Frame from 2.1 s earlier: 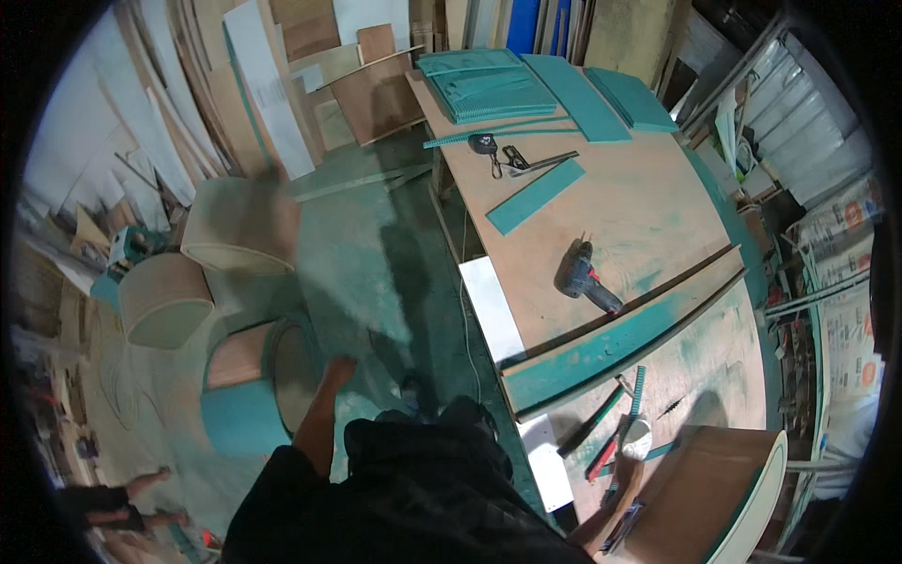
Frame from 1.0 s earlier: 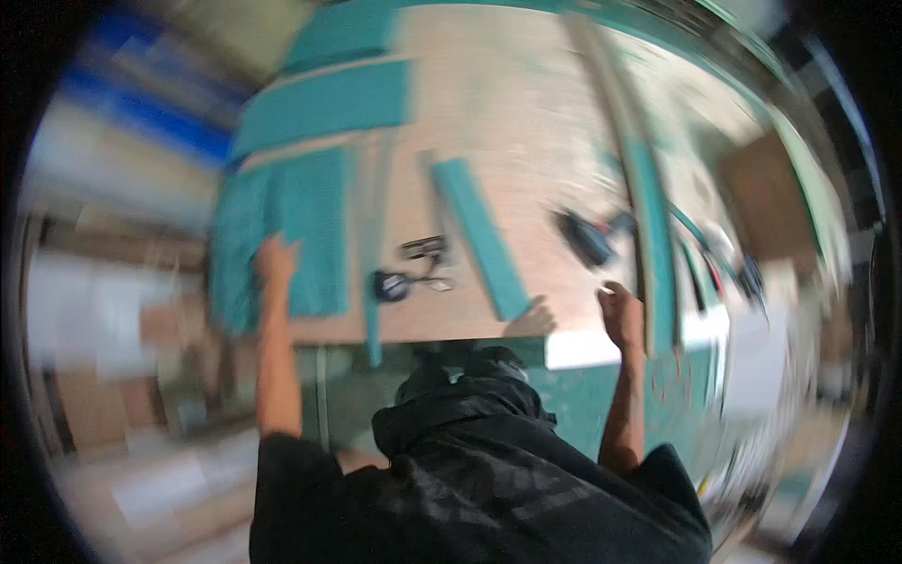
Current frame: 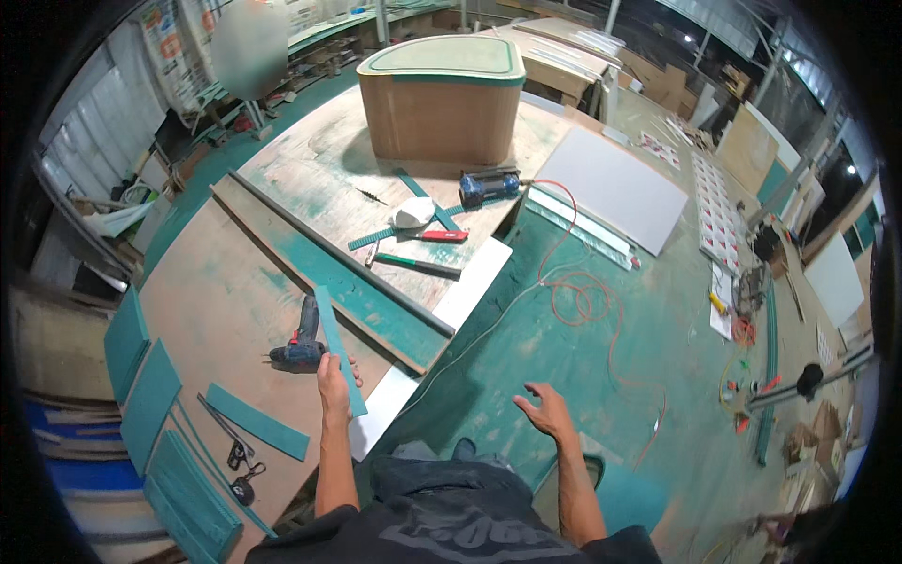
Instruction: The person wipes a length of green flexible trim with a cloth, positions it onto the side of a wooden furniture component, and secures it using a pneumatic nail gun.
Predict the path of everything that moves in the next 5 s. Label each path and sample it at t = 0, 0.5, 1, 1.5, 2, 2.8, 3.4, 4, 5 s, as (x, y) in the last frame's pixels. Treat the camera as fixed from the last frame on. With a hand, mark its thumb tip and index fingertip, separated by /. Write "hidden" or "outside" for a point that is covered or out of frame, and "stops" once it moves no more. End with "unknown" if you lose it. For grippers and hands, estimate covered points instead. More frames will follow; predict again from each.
green trim strip: (340, 351) (342, 292) (341, 317) (391, 235) (500, 231) (500, 233) (530, 200) (542, 206) (540, 201)
white plastic glue bag: (413, 213) (413, 213) (414, 210) (500, 156) (580, 245) (553, 268) (576, 194) (586, 183) (568, 205)
left hand: (334, 354)/(345, 354) (331, 299)/(347, 291) (334, 326)/(348, 320) (377, 230)/(389, 230) (492, 229)/(504, 233) (492, 229)/(504, 230) (517, 201)/(528, 208) (528, 209)/(533, 218) (528, 203)/(537, 214)
right hand: (516, 399)/(527, 386) (430, 303)/(440, 270) (415, 232)/(412, 218) (506, 146)/(491, 154) (573, 232)/(562, 239) (555, 259)/(539, 265) (568, 183)/(557, 191) (575, 164)/(569, 174) (554, 189)/(550, 204)

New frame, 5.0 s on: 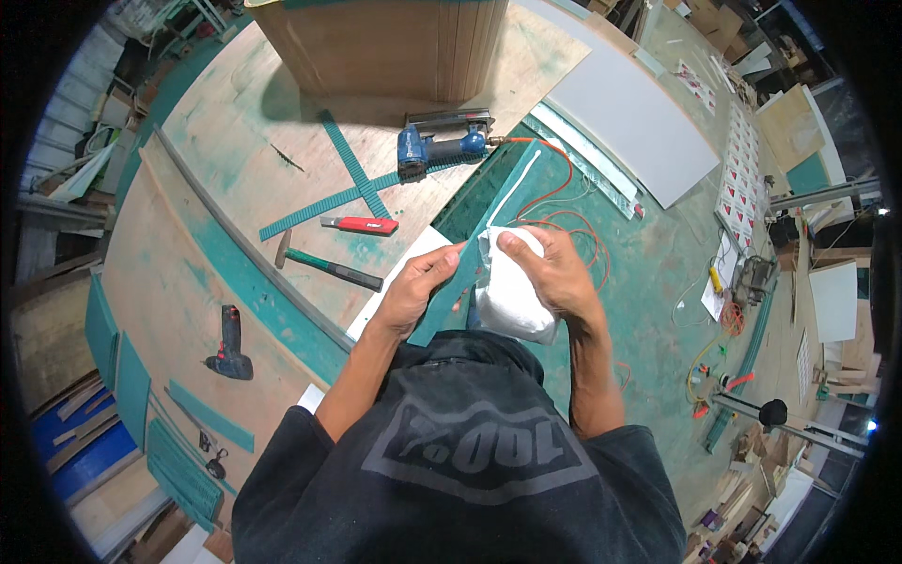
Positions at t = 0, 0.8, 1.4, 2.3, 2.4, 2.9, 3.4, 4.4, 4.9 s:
green trim strip: (482, 237) (468, 224) (441, 203) (259, 298) (256, 301) (254, 316) (266, 289) (459, 114) (478, 6)
white plastic glue bag: (513, 289) (482, 321) (467, 338) (319, 300) (321, 302) (332, 305) (343, 300) stops
blue pneumatic nail gun: (440, 147) (440, 147) (440, 147) (440, 147) (440, 147) (440, 147) (440, 147) (430, 138) (504, 129)
left hand: (454, 252)/(477, 249) (439, 234)/(467, 225) (420, 199)/(444, 191) (243, 306)/(264, 278) (241, 310)/(260, 282) (254, 316)/(262, 310) (256, 295)/(267, 276) (463, 109)/(453, 110) (479, 4)/(458, 5)
right hand: (504, 235)/(496, 251) (471, 274)/(467, 286) (446, 299)/(449, 310) (326, 287)/(331, 275) (325, 293)/(328, 275) (345, 294)/(346, 275) (374, 269)/(378, 258) (433, 169)/(421, 145) (519, 149)/(498, 125)

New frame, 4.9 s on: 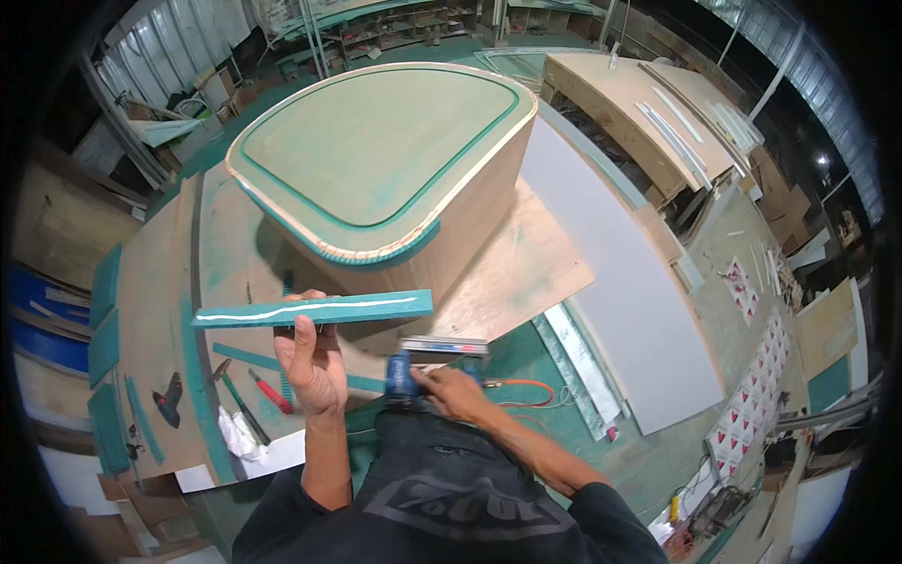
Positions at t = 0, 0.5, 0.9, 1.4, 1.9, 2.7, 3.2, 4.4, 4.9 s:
green trim strip: (316, 309) (496, 233) (489, 185) (482, 172) (478, 175) (475, 177) (474, 179) (476, 179) (485, 169)
blue pneumatic nail gun: (423, 371) (547, 251) (533, 254) (534, 249) (533, 250) (531, 252) (532, 252) (533, 252) (544, 247)
left hand: (301, 319)/(302, 300) (510, 222)/(501, 221) (493, 171)/(505, 181) (489, 153)/(490, 170) (483, 155)/(487, 172) (481, 156)/(484, 176) (482, 158)/(482, 176) (477, 160)/(478, 173) (472, 159)/(471, 175)
right hand: (430, 395)/(414, 367) (543, 274)/(541, 248) (531, 277)/(527, 249) (539, 278)/(529, 247) (539, 276)/(530, 245) (539, 277)/(530, 247) (539, 278)/(530, 248) (538, 278)/(532, 242) (524, 150)/(519, 127)

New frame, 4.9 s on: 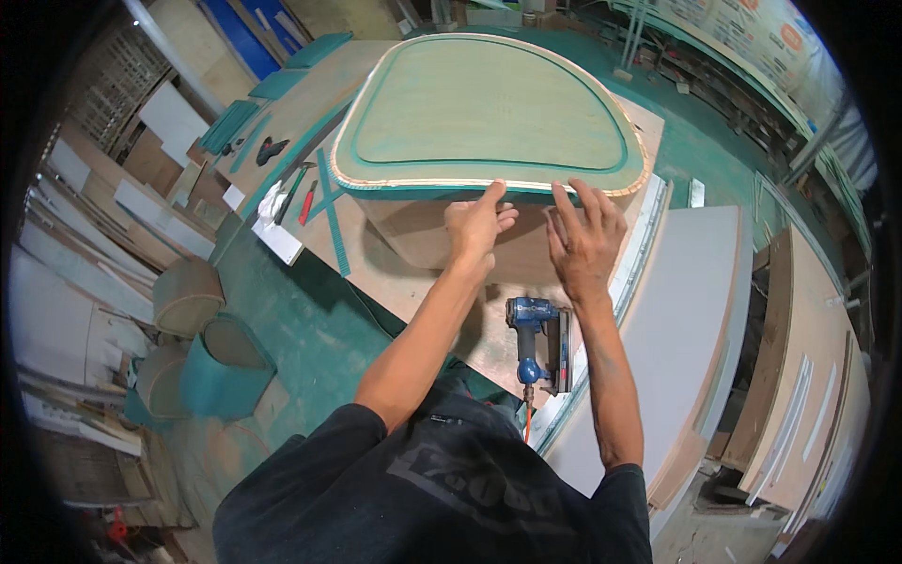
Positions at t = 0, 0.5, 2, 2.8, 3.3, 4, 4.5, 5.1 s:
green trim strip: (496, 196) (483, 196) (479, 194) (475, 198) (478, 208) (477, 199) stops
left hand: (501, 180)/(501, 195) (430, 184)/(443, 206) (430, 182)/(444, 206) (431, 186)/(442, 210) (433, 197)/(443, 217) (429, 188)/(443, 208) stops
right hand: (559, 218)/(560, 187) (566, 211)/(561, 190) (570, 211)/(562, 193) (569, 215)/(559, 196) (567, 226)/(560, 210) (571, 216)/(561, 199) (569, 214)/(559, 194) (569, 214)/(557, 191)

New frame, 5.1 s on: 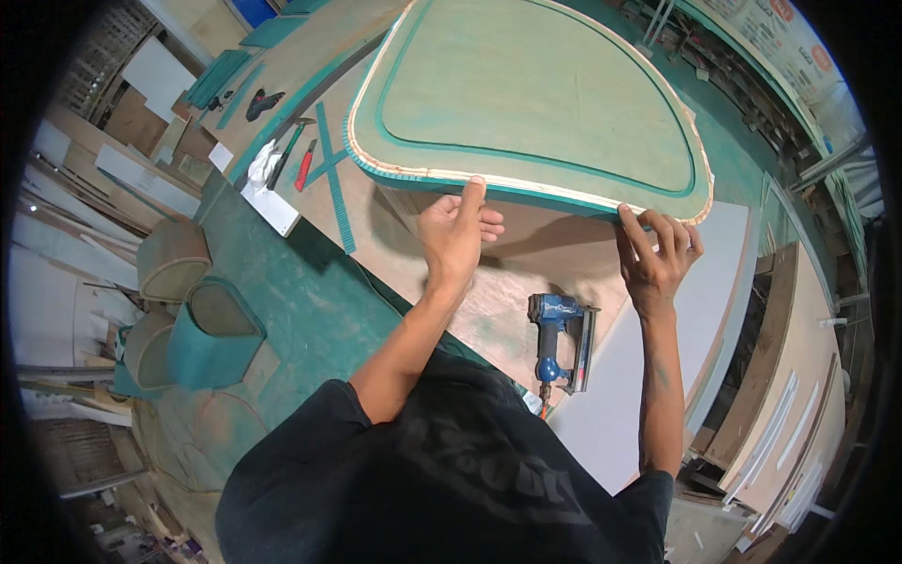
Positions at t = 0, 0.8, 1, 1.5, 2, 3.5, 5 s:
green trim strip: (524, 200) (527, 198) (527, 197) (537, 196) (547, 199) (511, 192) (514, 193)
blue pneumatic nail gun: (555, 329) (555, 329) (555, 329) (555, 329) (558, 325) (619, 303) (613, 304)
left hand: (479, 177)/(486, 204) (482, 177)/(487, 201) (481, 176)/(487, 201) (474, 174)/(483, 192) (467, 173)/(476, 190) (444, 168)/(450, 190) (443, 167)/(450, 193)
right hand: (626, 229)/(624, 207) (626, 229)/(627, 207) (625, 229)/(628, 208) (624, 245)/(648, 221) (532, 336)/(573, 321) (582, 315)/(592, 295) (585, 303)/(581, 308)

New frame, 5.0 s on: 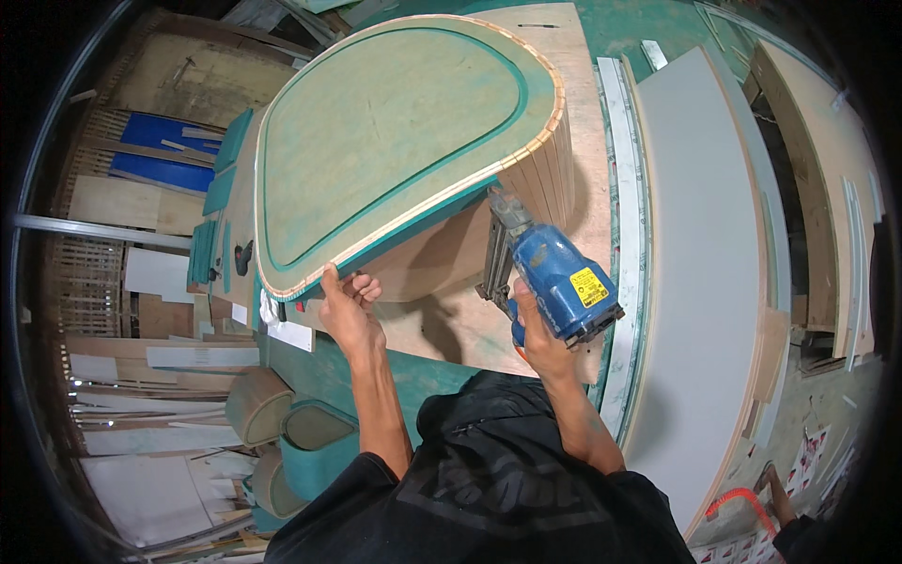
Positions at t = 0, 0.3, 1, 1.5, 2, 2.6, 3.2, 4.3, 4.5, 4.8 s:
green trim strip: (400, 235) (400, 235) (377, 248) (378, 250) (376, 250) (373, 249) (371, 249) (401, 228) (400, 228) (390, 238)
blue pneumatic nail gun: (544, 275) (546, 277) (542, 270) (535, 270) (534, 270) (532, 274) (529, 273) (509, 343) (478, 350) (421, 353)
left hand: (323, 265)/(351, 274) (325, 268)/(353, 275) (456, 215)/(456, 182) (456, 208)/(461, 181) (452, 208)/(461, 183) (451, 205)/(461, 181) (453, 207)/(461, 183) (336, 271)/(330, 263) (324, 281)/(316, 274) (338, 281)/(314, 268)
right hand: (515, 292)/(519, 297) (509, 297)/(512, 290) (514, 278)/(512, 290) (503, 282)/(509, 271) (497, 288)/(504, 277) (499, 279)/(504, 287) (498, 287)/(496, 267) (494, 355)/(501, 357) (466, 362)/(476, 359) (417, 356)/(426, 355)

